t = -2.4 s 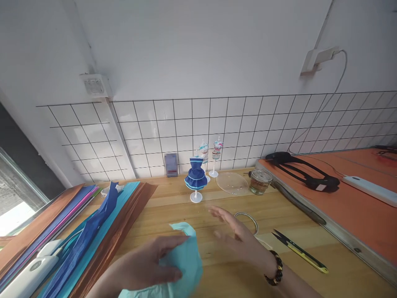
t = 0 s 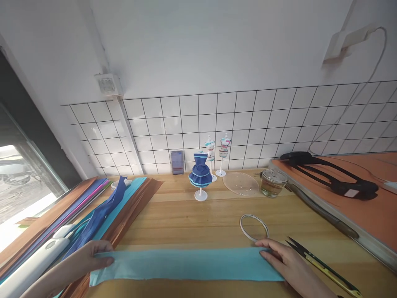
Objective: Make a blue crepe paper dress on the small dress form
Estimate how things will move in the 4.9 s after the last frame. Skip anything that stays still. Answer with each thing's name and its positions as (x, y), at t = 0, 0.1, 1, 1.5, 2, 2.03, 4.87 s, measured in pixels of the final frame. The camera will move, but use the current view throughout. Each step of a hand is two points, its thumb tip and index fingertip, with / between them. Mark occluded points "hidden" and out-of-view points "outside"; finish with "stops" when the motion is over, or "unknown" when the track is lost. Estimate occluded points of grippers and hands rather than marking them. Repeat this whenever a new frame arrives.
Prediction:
light turquoise crepe paper strip: (186, 265) (185, 262) (187, 261) (193, 261) (193, 250) (192, 249) (191, 245)
right hand: (261, 250)/(254, 248) (261, 250)/(254, 245) (266, 247)/(260, 236) unknown

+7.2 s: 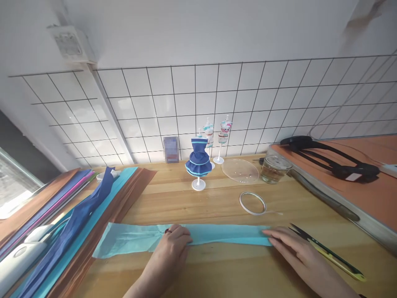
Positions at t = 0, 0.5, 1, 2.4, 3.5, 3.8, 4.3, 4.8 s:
light turquoise crepe paper strip: (191, 234) (196, 255) (195, 240) (204, 234) (198, 238) (206, 237) (203, 235) (201, 235)
left hand: (186, 243)/(195, 246) (172, 239)/(172, 251) (153, 225)/(157, 229) (134, 211)/(121, 223) (183, 238)/(185, 224) (201, 267)/(210, 245) (199, 264)/(204, 244) (195, 255)/(200, 247)
right hand: (271, 242)/(263, 236) (274, 236)/(266, 230) (278, 231)/(270, 222) (282, 235)/(274, 222) (278, 231)/(268, 221) (280, 230)/(271, 219) (261, 260)/(259, 265) (259, 251)/(258, 260)

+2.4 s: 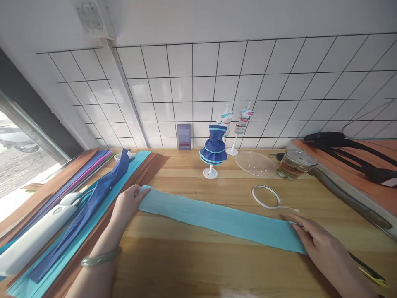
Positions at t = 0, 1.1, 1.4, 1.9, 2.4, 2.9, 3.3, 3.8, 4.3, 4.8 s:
light turquoise crepe paper strip: (214, 218) (206, 221) (216, 221) (213, 219) (211, 218) (210, 217) (210, 217) (206, 217) stops
left hand: (149, 189)/(138, 198) (194, 219)/(196, 206) (210, 245)/(219, 228) (208, 243)/(213, 227) (205, 234)/(209, 228) (204, 225)/(205, 232) (203, 224)/(203, 232) stops
right hand: (294, 229)/(287, 216) (291, 225)/(281, 214) (295, 224)/(285, 213) (271, 249)/(267, 253) (269, 240)/(267, 248) (269, 234)/(270, 242) (284, 234)/(287, 244) (290, 235)/(295, 247) (288, 234)/(298, 248) (288, 234)/(299, 248)

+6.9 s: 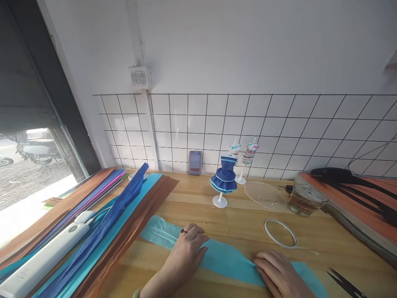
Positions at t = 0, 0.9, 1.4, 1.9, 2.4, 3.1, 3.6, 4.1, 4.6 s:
light turquoise crepe paper strip: (220, 257) (222, 262) (223, 262) (227, 261) (250, 240) (289, 238) (295, 233) stops
dark blue crepe paper strip: (113, 215) (113, 215) (113, 215) (113, 215) (111, 220) (189, 229) (216, 233) (229, 242) (248, 245)
left hand: (204, 248)/(212, 243) (205, 251)/(211, 246) (202, 249)/(207, 246) (188, 227)/(191, 221) (130, 214)/(124, 212) (196, 223)/(194, 213) (212, 234)/(204, 212) (222, 253)/(215, 223) (197, 234)/(201, 235)
right hand: (258, 271)/(252, 266) (259, 271)/(251, 252) (263, 268)/(253, 252) (263, 271)/(254, 254) (285, 253)/(280, 245) (316, 240)/(310, 229) outside/(227, 278) (267, 295)/(252, 268) (308, 254)/(300, 269)

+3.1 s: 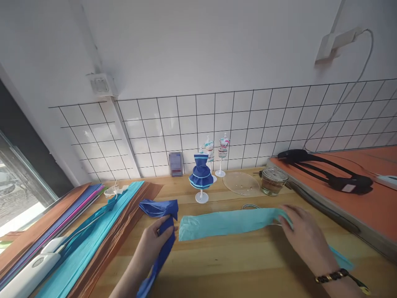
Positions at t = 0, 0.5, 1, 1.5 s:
dark blue crepe paper strip: (165, 232) (188, 228) (201, 233) (218, 232)
left hand: (173, 224)/(173, 215) (185, 231)/(182, 211) (198, 247)/(193, 220) (175, 235)/(180, 235)
right hand: (278, 215)/(275, 207) outside/(201, 270) (234, 275)/(220, 254) (266, 229)/(261, 244)

